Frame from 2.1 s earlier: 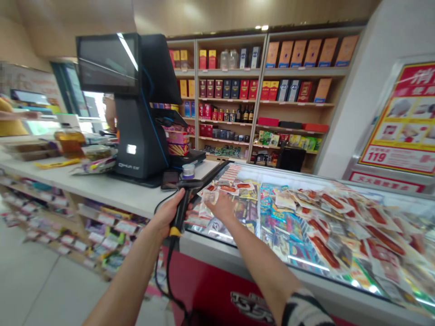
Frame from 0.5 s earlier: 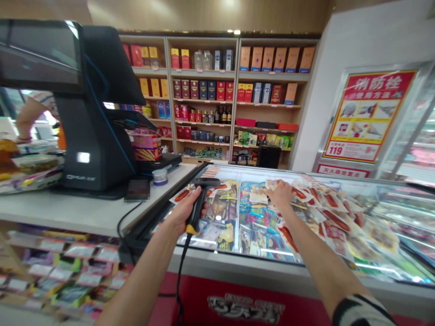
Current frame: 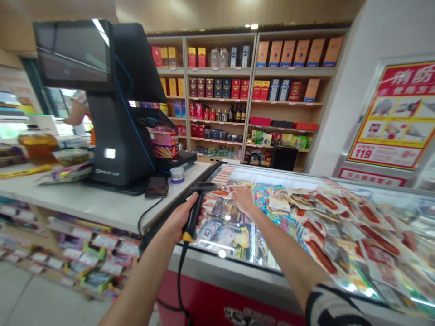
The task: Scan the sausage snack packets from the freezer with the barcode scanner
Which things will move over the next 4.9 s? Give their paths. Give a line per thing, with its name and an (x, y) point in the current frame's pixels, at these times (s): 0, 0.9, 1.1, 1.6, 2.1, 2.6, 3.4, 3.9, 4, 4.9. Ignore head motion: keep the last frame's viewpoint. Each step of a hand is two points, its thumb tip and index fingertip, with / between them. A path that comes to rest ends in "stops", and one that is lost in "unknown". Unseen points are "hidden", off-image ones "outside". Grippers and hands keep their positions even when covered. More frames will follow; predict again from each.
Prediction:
black and yellow barcode scanner: (195, 208) (208, 212) (213, 214) (227, 211) (206, 206) (206, 207) (220, 207) (183, 204) (179, 206) (191, 209)
red sausage snack packet: (220, 193) (240, 203) (240, 202) (260, 194) hidden hidden hidden hidden hidden hidden
red sausage snack packet: (232, 187) (232, 187) (232, 187) (232, 187) (232, 187) (241, 189) (254, 191) (260, 194) stops
red sausage snack packet: hidden hidden hidden hidden hidden hidden hidden hidden (205, 188) (230, 187)
left hand: (199, 195)/(205, 203) (212, 198)/(217, 206) (219, 199)/(223, 209) (232, 197)/(234, 208) (210, 193)/(215, 201) (209, 194)/(213, 204) (222, 192)/(228, 201) (185, 191)/(190, 200) (182, 193)/(188, 201) (195, 195)/(202, 202)
right hand: (234, 193)/(231, 190) (242, 206)/(244, 204) (246, 205)/(249, 205) (264, 200)/(268, 199) (259, 187)/(256, 186) unknown

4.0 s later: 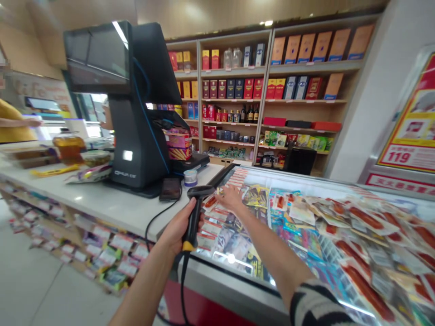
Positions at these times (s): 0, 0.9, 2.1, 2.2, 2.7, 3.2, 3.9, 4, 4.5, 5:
black and yellow barcode scanner: (194, 215) (208, 220) (238, 218) (231, 216) (225, 225) (256, 228) (279, 226) (277, 225) (274, 226) (272, 232)
red sausage snack packet: (210, 202) (210, 202) (210, 202) (210, 202) (251, 217) (281, 210) (292, 212) (292, 213) (292, 211) (302, 210)
red sausage snack packet: (220, 193) (246, 193) (288, 198) (287, 202) hidden hidden hidden hidden hidden hidden
left hand: (197, 200)/(203, 209) (212, 204)/(219, 212) (241, 199)/(249, 209) (234, 200)/(242, 208) (230, 206)/(237, 215) (262, 209)/(266, 219) (285, 210)/(286, 221) (283, 209)/(285, 219) (279, 211)/(281, 223) (278, 210)/(285, 222)
right hand: (218, 196)/(222, 189) (239, 202)/(245, 199) (292, 206)/(295, 195) (292, 205)/(295, 195) (252, 223)/(252, 210) (277, 214)/(281, 201) (287, 216)/(291, 205) (288, 216)/(291, 205) (288, 214)/(289, 205) (296, 214)/(300, 202)

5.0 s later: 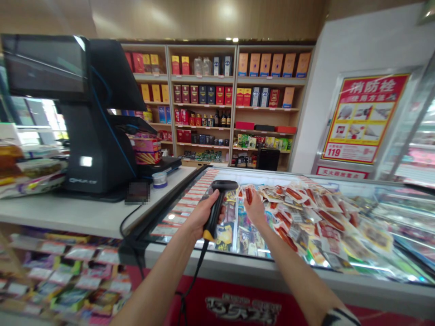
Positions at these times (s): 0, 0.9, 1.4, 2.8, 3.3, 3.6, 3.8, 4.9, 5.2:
black and yellow barcode scanner: (215, 207) (229, 203) (207, 205) (264, 199) (257, 204) (257, 207) (256, 208) (247, 204) (253, 201)
red sausage snack packet: (249, 195) (254, 197) (264, 199) hidden hidden hidden hidden hidden hidden
red sausage snack packet: hidden hidden (247, 191) hidden (228, 189) (226, 190) (227, 190) (217, 188) (215, 187)
left hand: (219, 191)/(226, 200) (231, 186)/(240, 196) (208, 192)/(216, 199) unknown
right hand: (247, 199)/(251, 190) (252, 201)/(256, 192) (264, 205)/(266, 199) (262, 190)/(260, 196) (255, 193)/(251, 200) (253, 196)/(249, 200) (253, 196)/(249, 202) (244, 191)/(240, 199) (251, 189)/(247, 196)

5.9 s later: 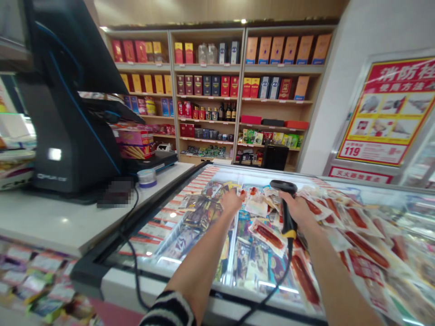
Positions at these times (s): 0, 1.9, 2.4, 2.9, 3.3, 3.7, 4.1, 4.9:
black and yellow barcode scanner: (287, 207) (289, 210) (273, 210) (273, 212) (267, 216) (267, 215) (267, 220) (290, 214)
white-backed sausage snack packet: (256, 205) (256, 206) (226, 194) (223, 195) (223, 196) (220, 196) (208, 197) (188, 201)
left hand: (242, 194)/(235, 194) (248, 197)/(246, 197) (220, 195)/(220, 194) (217, 196)/(217, 194) (217, 196)/(217, 194) (215, 195)/(215, 194) (206, 194)/(206, 193) (190, 188)/(190, 187)
right hand: (280, 193)/(280, 205) (280, 193)/(282, 205) (270, 192)/(264, 200) (270, 193)/(262, 202) (263, 197)/(258, 204) (263, 197)/(258, 207) (258, 210)/(261, 224) (280, 200)/(283, 212)

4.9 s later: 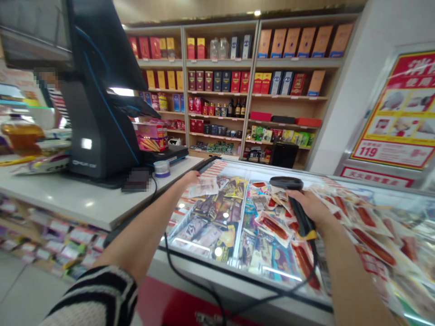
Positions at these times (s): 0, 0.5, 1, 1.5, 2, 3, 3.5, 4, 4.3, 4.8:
black and yellow barcode scanner: (296, 206) (300, 206) (281, 208) (267, 216) (286, 206) (293, 204) (275, 210) (289, 202) (302, 197) (295, 198)
white-backed sausage snack packet: (203, 187) (191, 181) stops
red sausage snack packet: hidden (264, 213) (236, 190) (229, 188) (217, 186) (218, 187) (218, 187) hidden hidden hidden
clear sausage snack packet: hidden hidden hidden hidden hidden (259, 196) (234, 188) (224, 185) (216, 178) (214, 183)
left hand: (202, 179)/(201, 178) (271, 224)/(271, 211) (233, 195)/(233, 187) (222, 198)/(228, 187) (213, 192)/(216, 184) (259, 203)/(253, 199) (232, 197)/(232, 193) (220, 192)/(219, 189) (224, 183)/(221, 173) (251, 188)/(252, 190)
right hand: (287, 193)/(289, 205) (291, 192)/(294, 205) (274, 193)/(272, 201) (260, 201)/(258, 210) (279, 191)/(277, 199) (285, 189)/(285, 201) (269, 192)/(266, 199) (284, 187)/(280, 194) (298, 183)/(294, 189) (292, 183)/(289, 190)

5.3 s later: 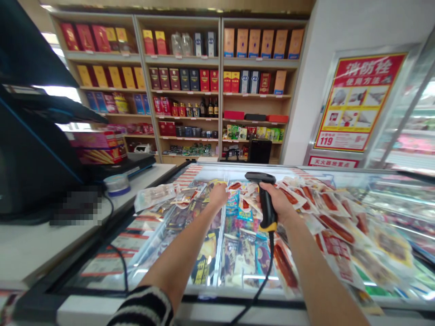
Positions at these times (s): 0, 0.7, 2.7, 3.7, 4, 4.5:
black and yellow barcode scanner: (265, 200) (256, 207) (274, 212) (257, 218) (258, 218) (253, 223)
red sausage snack packet: (235, 187) (202, 194) (185, 207) stops
white-backed sausage snack packet: hidden hidden (230, 197) (217, 200) (214, 201) (212, 200)
left hand: (227, 193)/(226, 188) (203, 203)/(200, 205) (221, 199)/(224, 203) (209, 203)/(212, 206) (206, 205)/(208, 209) (203, 204)/(206, 208)
right hand: (261, 184)/(260, 194) (250, 191)/(249, 199) (269, 196)/(267, 207) (253, 202)/(250, 210) (252, 202)/(251, 213) (247, 206)/(246, 215)

